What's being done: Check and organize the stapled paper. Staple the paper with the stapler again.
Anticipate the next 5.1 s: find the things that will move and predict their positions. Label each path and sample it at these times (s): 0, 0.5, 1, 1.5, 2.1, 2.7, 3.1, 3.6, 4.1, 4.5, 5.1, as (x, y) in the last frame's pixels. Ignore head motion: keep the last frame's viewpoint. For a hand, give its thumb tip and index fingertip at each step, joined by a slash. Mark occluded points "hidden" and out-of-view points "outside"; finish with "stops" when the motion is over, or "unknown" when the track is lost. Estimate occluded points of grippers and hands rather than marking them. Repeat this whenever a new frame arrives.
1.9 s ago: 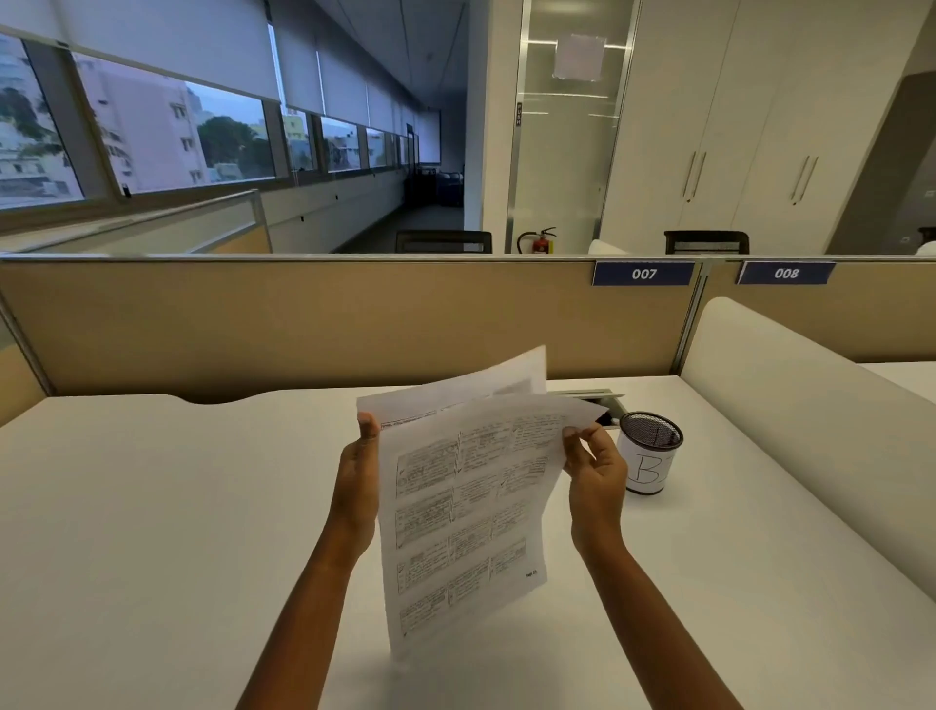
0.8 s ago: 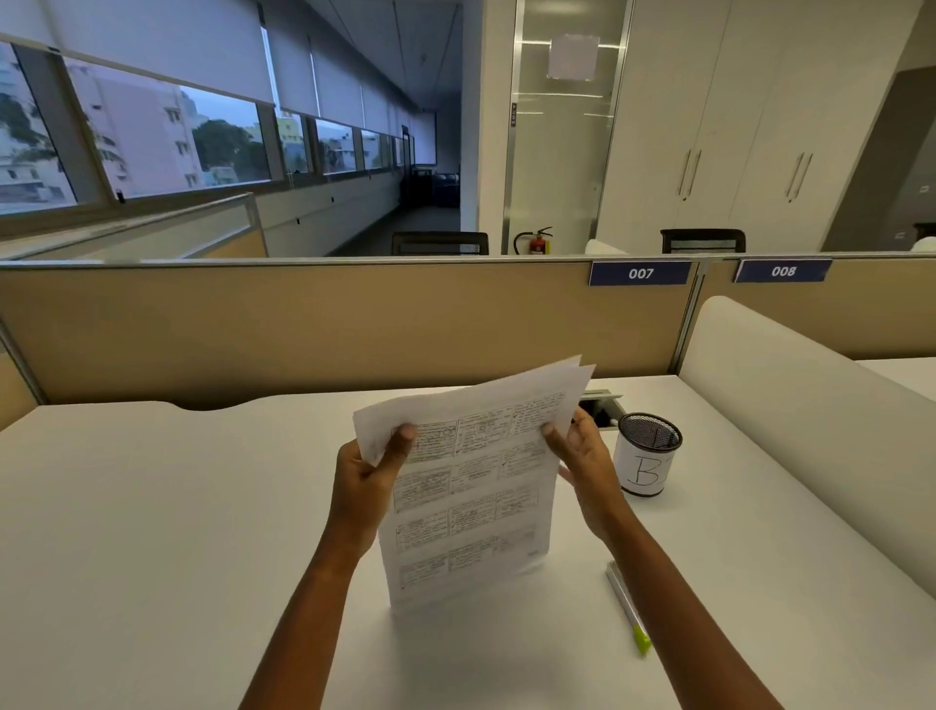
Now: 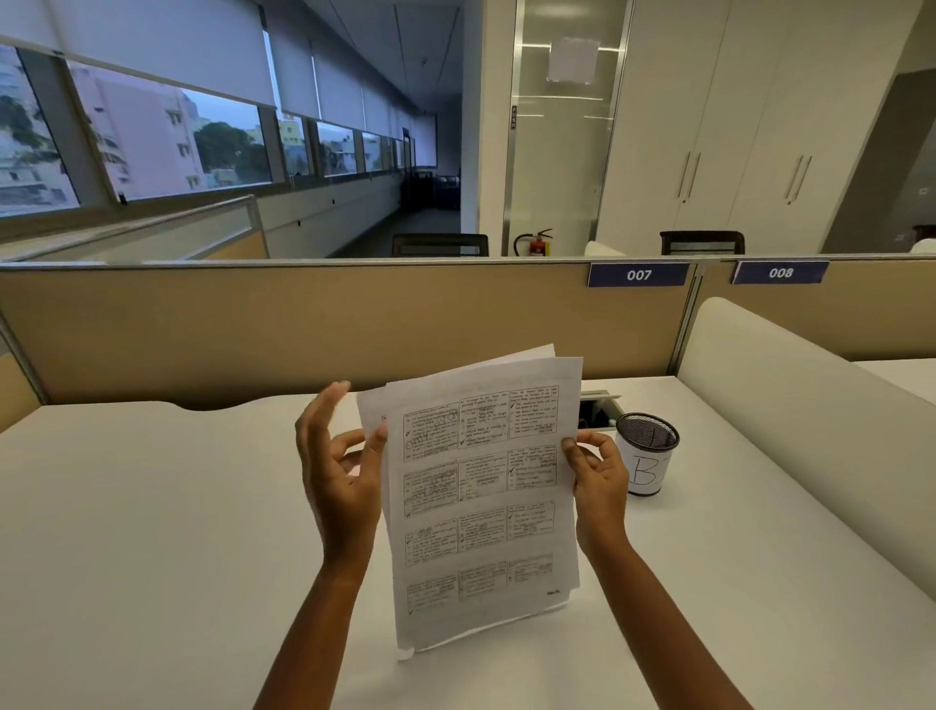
stack of printed paper sheets: (480, 505) (473, 502) (476, 508) (470, 491) (483, 481) (449, 485) (428, 510) (439, 519) (455, 532) (459, 540) (437, 554)
silver and green stapler: (630, 605) (630, 605) (630, 605) (630, 605) (630, 605) (630, 605) (612, 599) (566, 495) (553, 429) (519, 397) (504, 423)
left hand: (389, 423)/(349, 382) (391, 439)/(394, 431) (400, 437)/(386, 403) (430, 509)/(421, 470) (436, 514)/(431, 493) (389, 426)/(402, 429) (390, 433)/(402, 433) (400, 438)/(410, 442) (436, 450)/(444, 453) (440, 451)/(449, 460) (441, 460)/(443, 459)
right hand: (568, 437)/(572, 440) (560, 443)/(559, 441) (533, 466)/(532, 454) (518, 480)/(519, 456) (530, 486)/(537, 469) (570, 543)/(593, 531) (600, 594)/(605, 598) (572, 495)/(554, 492) (553, 406)/(523, 416) (501, 414)/(494, 373) (493, 431)/(479, 395)

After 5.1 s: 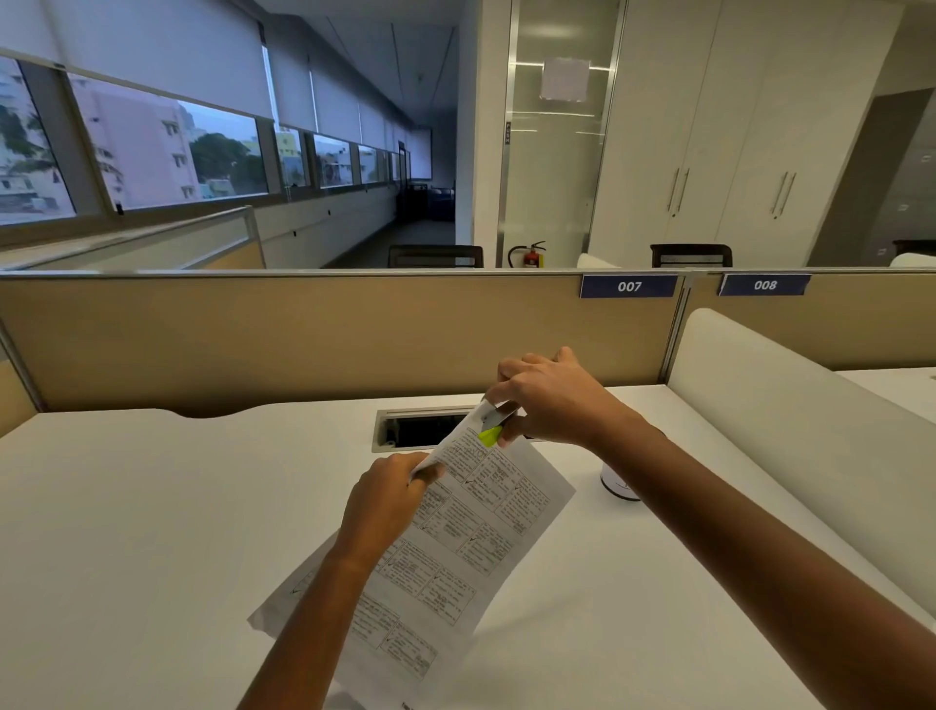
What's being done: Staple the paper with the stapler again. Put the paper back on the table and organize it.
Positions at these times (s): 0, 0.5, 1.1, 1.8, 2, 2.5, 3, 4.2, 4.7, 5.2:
stack of printed paper sheets: (436, 553) (425, 566) (418, 576) (445, 551) (448, 543) (450, 534) (440, 522) (322, 490) (305, 482) (313, 465)
silver and green stapler: (502, 423) (497, 427) (498, 439) (565, 494) (574, 537) (575, 563) (604, 588) stops
left hand: (440, 462)/(441, 462) (438, 463)/(441, 462) (444, 474)/(444, 472) (405, 462)/(410, 470) (394, 468)/(403, 468) (390, 464)/(400, 462) (369, 466)/(378, 461) (230, 514)/(252, 509) (223, 495)/(235, 491) (268, 493)/(255, 479)
right hand: (490, 434)/(476, 400) (490, 442)/(478, 408) (489, 434)/(478, 417) (558, 505)/(571, 493) (569, 544)/(583, 534) (569, 569)/(582, 560) (541, 531)/(506, 542) (378, 510)/(383, 499) (355, 497)/(360, 486) (353, 482)/(356, 476)

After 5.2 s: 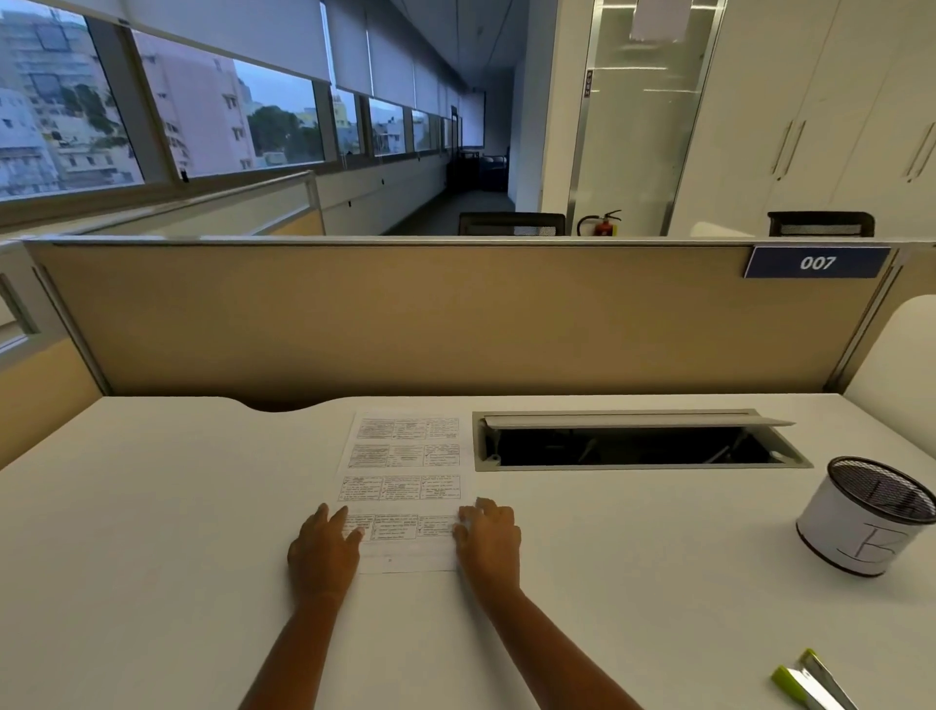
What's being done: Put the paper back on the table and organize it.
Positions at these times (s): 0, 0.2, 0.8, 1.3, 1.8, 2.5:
silver and green stapler: (816, 688) (816, 688) (816, 688) (816, 688) (760, 663) (518, 521)
left hand: (356, 524)/(339, 502) (356, 523)/(338, 500) (450, 530)/(416, 529) (543, 624)/(509, 658) (551, 680)/(480, 575) (472, 563)/(450, 582)
right hand: (461, 516)/(461, 504) (459, 516)/(460, 503) (541, 539)/(539, 514) (754, 666)/(747, 651) outside/(792, 659) (523, 534)/(524, 507)

